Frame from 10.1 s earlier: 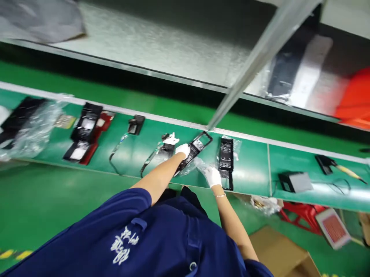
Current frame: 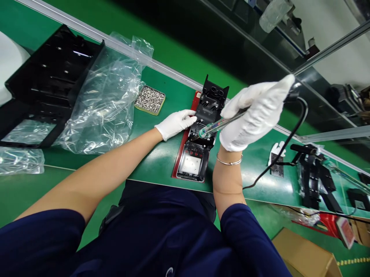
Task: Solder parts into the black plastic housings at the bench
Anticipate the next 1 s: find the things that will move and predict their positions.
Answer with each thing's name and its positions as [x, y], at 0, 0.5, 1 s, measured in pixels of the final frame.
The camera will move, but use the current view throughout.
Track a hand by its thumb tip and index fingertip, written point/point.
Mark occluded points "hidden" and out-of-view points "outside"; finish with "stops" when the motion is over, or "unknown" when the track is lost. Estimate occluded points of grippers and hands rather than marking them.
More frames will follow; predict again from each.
corded soldering iron with clear handle: hidden [218, 118] [221, 129]
left hand: [197, 118]/[196, 115] [200, 76]/[199, 66] [293, 95]/[267, 108]

